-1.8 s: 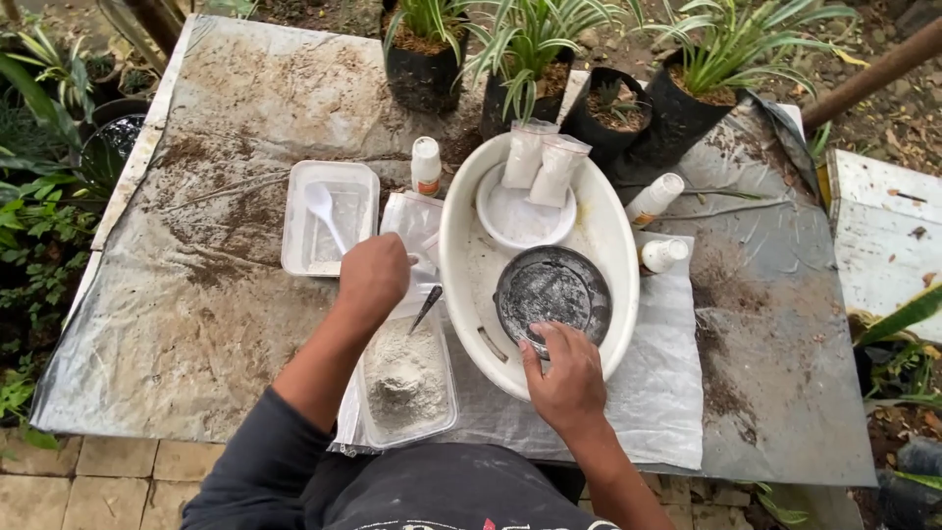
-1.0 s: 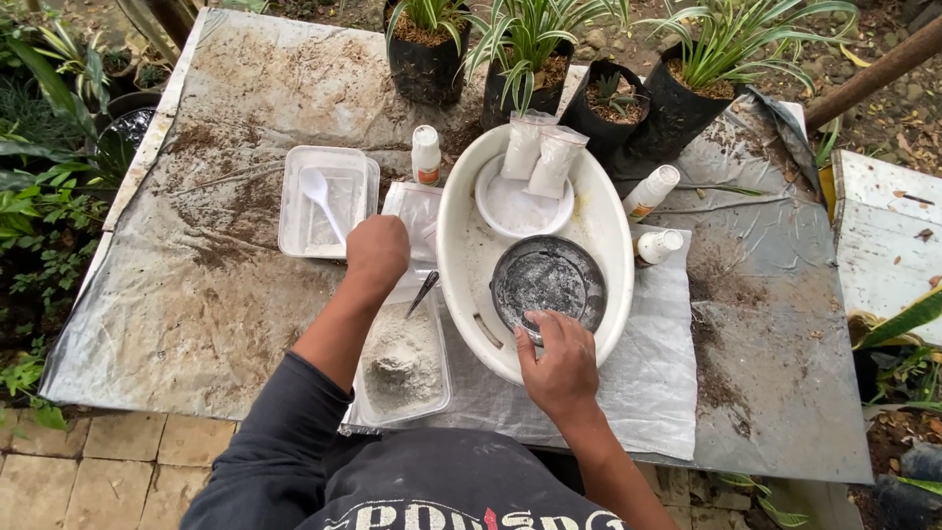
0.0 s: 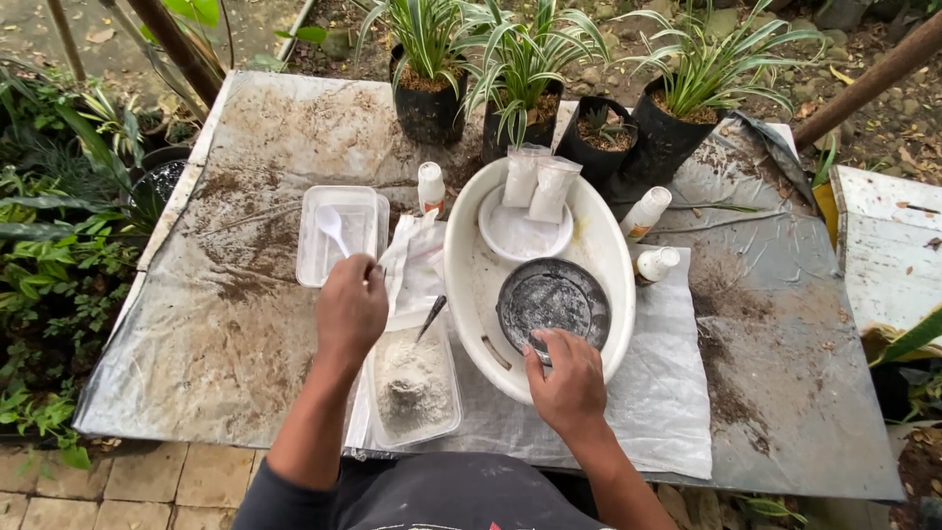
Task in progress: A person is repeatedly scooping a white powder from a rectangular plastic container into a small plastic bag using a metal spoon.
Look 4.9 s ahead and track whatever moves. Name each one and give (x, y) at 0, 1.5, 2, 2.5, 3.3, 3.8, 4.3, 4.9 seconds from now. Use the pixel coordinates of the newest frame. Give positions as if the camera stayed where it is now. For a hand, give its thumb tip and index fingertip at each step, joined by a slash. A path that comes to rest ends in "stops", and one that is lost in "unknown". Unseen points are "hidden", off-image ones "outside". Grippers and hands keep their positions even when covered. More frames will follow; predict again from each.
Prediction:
small clear plastic zip bag: (397, 258) (424, 377) (429, 381) (423, 400) (444, 416) (441, 424) (341, 419) (340, 395)
metal spoon: (430, 318) (430, 318) (430, 318) (430, 318) (430, 318) (430, 318) (430, 318) (407, 289)
rectangular plastic container of white powder: (414, 381) (414, 381) (414, 381) (414, 381) (414, 381) (414, 381) (388, 369) (390, 338)
left hand: (375, 273)/(374, 269) (413, 372)/(416, 369) (421, 382)/(417, 392) (444, 442)/(444, 351) (445, 380)/(446, 386) (448, 388)/(450, 384) (373, 406)/(352, 424) (371, 378)/(356, 402)
right hand: (524, 348)/(535, 337) (443, 380)/(449, 369) (442, 376)/(447, 373) (440, 414)/(447, 419) (434, 450)/(436, 415) (427, 441)/(428, 409) (442, 438)/(410, 389) (452, 378)/(404, 350)

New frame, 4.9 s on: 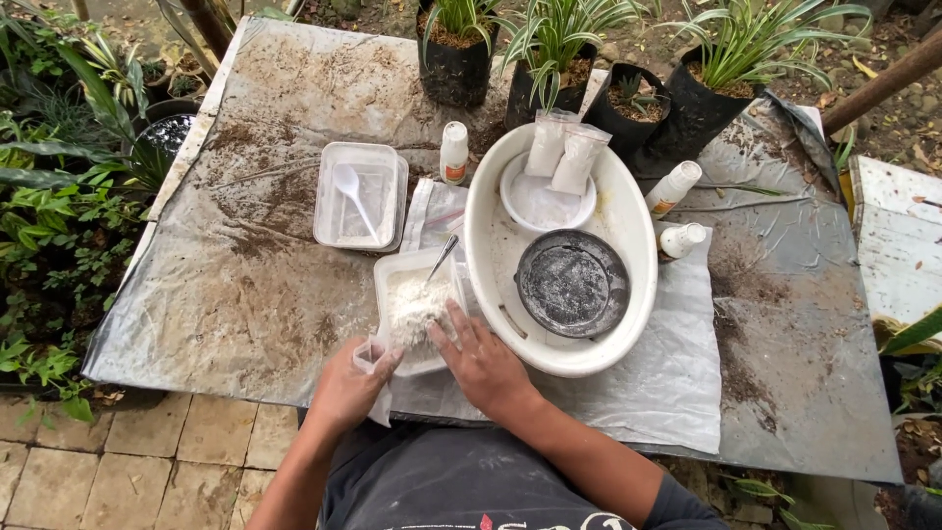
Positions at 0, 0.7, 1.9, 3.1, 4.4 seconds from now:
small clear plastic zip bag: (372, 365) (372, 335) (482, 356) (446, 342) (376, 325)
metal spoon: (440, 261) (439, 233) (448, 231) (448, 231) (433, 245)
rectangular plastic container of white powder: (421, 311) (421, 281) stops
left hand: (399, 351)/(383, 374) (406, 333)/(391, 338) (478, 333)/(482, 330) (446, 313)/(444, 327) (387, 323)/(380, 304)
right hand: (478, 355)/(430, 324) (454, 331)/(431, 295) (446, 421)/(481, 380) (449, 429)/(429, 346) (439, 223)/(451, 212)

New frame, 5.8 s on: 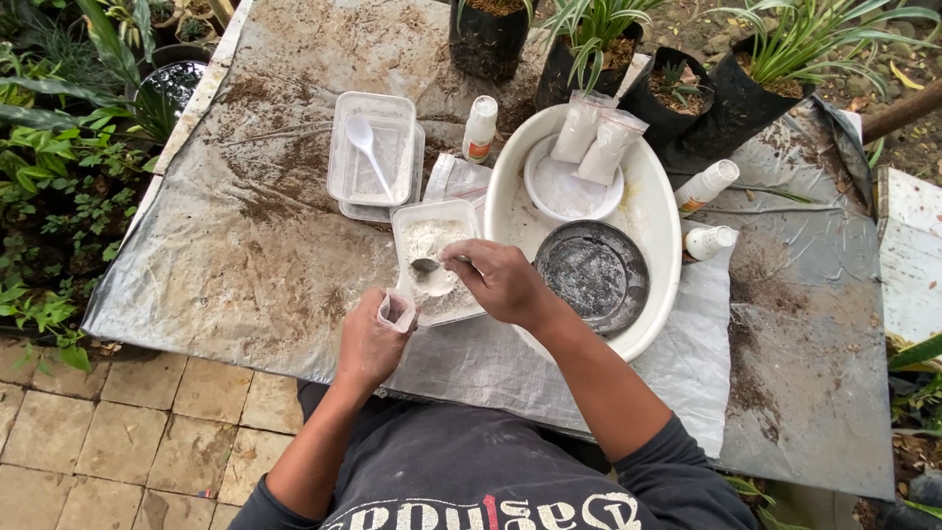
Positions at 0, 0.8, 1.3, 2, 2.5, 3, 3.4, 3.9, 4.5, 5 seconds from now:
small clear plastic zip bag: (395, 311) (387, 288) (375, 280) (398, 278) (396, 273) (396, 279) (395, 279) (397, 280) (389, 282) (388, 280)
metal spoon: (442, 264) (458, 247) (472, 236) (478, 241) (494, 236) (482, 244) (497, 241) (450, 259) (405, 279) (460, 241)
left hand: (415, 309)/(398, 314) (414, 292)/(396, 288) (398, 278)/(379, 259) (406, 270)/(397, 267) (407, 265)/(397, 261) (401, 275)/(394, 253) (400, 275)/(392, 256) (407, 278)/(391, 256) (416, 283)/(391, 269) (393, 288)/(386, 252)
right hand: (449, 258)/(438, 259) (477, 235)/(468, 234) (495, 230)/(486, 224) (502, 232)/(498, 225) (524, 221)/(520, 211) (507, 232)/(502, 221) (531, 222)/(528, 209) (476, 243)/(474, 229) (428, 279)/(420, 284) (483, 237)/(479, 236)

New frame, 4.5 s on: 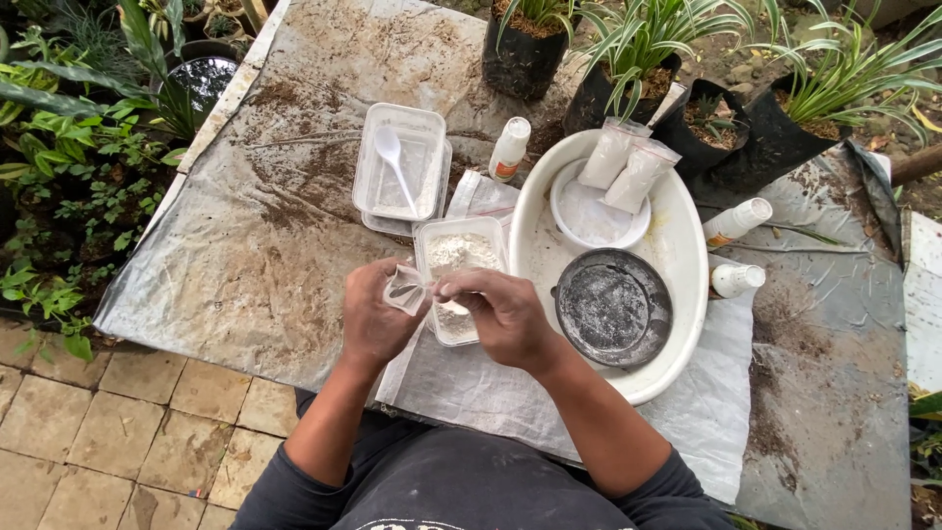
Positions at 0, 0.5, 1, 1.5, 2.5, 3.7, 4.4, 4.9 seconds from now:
small clear plastic zip bag: (405, 290) (403, 287) (406, 290) (405, 282) (423, 281) stops
metal spoon: (427, 290) (482, 255) (467, 262) (489, 254) (506, 261) (508, 261) (501, 262) (498, 264)
left hand: (432, 292)/(409, 277) (407, 296)/(403, 259) (418, 288)/(412, 268) (424, 277)/(420, 264) (436, 284)/(425, 261) (441, 281)/(430, 269) (437, 282)/(425, 259) (435, 282)/(429, 268)
right hand: (449, 291)/(441, 295) (505, 253)/(501, 252) (484, 260)/(480, 255) (522, 242)/(516, 237) (523, 255)/(514, 252) (537, 252)/(534, 242) (535, 249)/(531, 241) (533, 264)/(521, 258)

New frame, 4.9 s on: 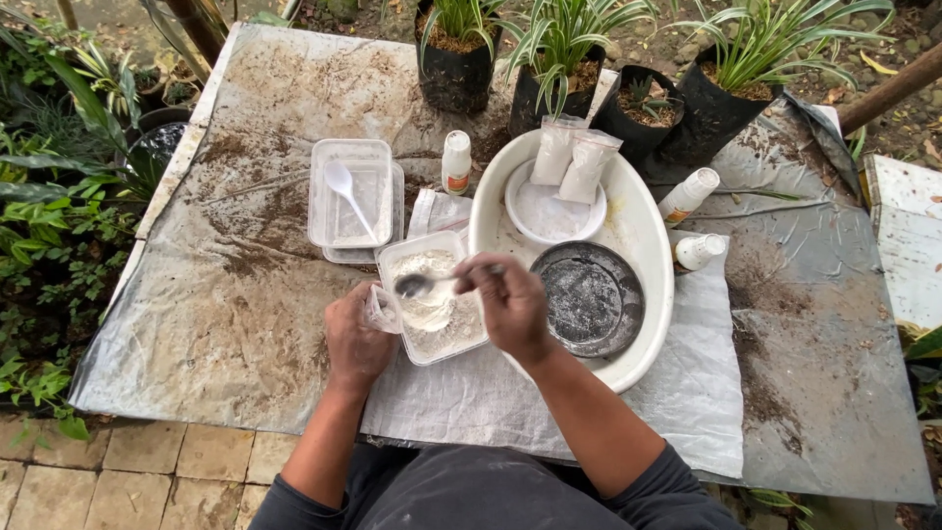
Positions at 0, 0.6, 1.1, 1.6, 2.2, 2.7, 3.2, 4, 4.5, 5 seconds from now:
small clear plastic zip bag: (381, 309) (382, 310) (384, 307) (387, 308) (385, 308) (388, 306) (387, 305) (383, 309) (384, 308) (355, 310)
metal spoon: (440, 278) (450, 272) (447, 275) (455, 273) (459, 269) (450, 271) (460, 271) (454, 268) stops
left hand: (392, 305)/(384, 292) (400, 307)/(389, 283) (407, 301)/(394, 283) (401, 306)/(390, 290) (399, 303)/(387, 280) (403, 306)/(385, 283) (403, 305)/(383, 283) (392, 303)/(390, 284) (389, 308)/(385, 284) (395, 312)/(361, 279)
right hand: (474, 272)/(462, 268) (476, 258)/(466, 257) (483, 253)/(471, 252) (493, 265)/(480, 261) (487, 255)/(477, 253) (487, 254)/(479, 253) (494, 256)/(481, 259) (464, 266)/(458, 267) (459, 267)/(449, 264) (469, 257)/(457, 258)

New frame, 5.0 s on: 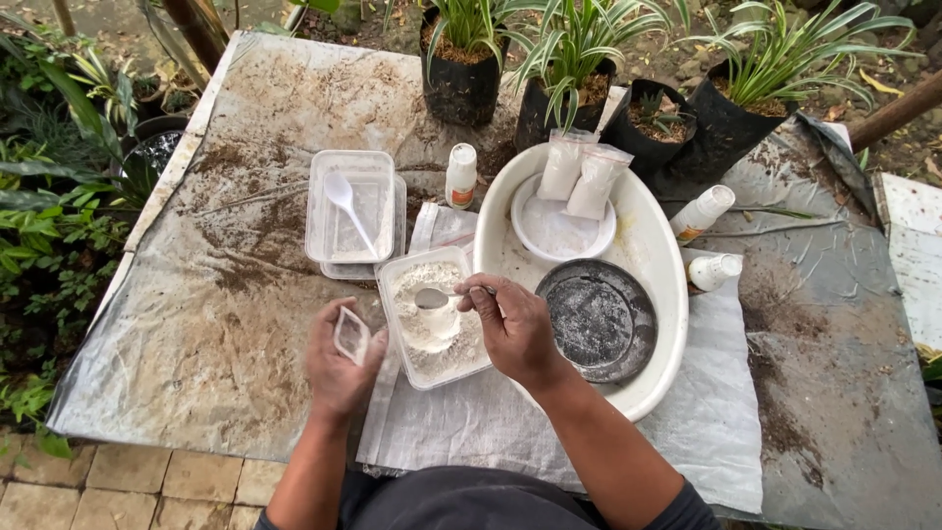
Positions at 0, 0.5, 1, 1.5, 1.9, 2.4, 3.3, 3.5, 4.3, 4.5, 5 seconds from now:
small clear plastic zip bag: (352, 336) (329, 319) (380, 312) (385, 306) (397, 303) (390, 300) stops
metal spoon: (450, 297) (456, 293) (450, 297) (467, 284) (469, 285) (456, 277) (475, 277) (459, 281) (437, 294) (446, 284) (455, 277)
left hand: (393, 338)/(359, 304) (364, 318)/(333, 299) (400, 308)/(380, 292) (406, 298)/(383, 282) (414, 309)/(394, 274) (411, 310)/(393, 275) stops
right hand: (470, 287)/(457, 287) (477, 284)/(462, 284) (459, 292)/(456, 287) (493, 273)/(484, 270) (515, 274)/(505, 269) (504, 276)/(494, 267) (510, 262)/(502, 254) (502, 267)/(492, 260) (464, 276)/(452, 275) (477, 266)/(465, 266) (487, 261)/(473, 256)

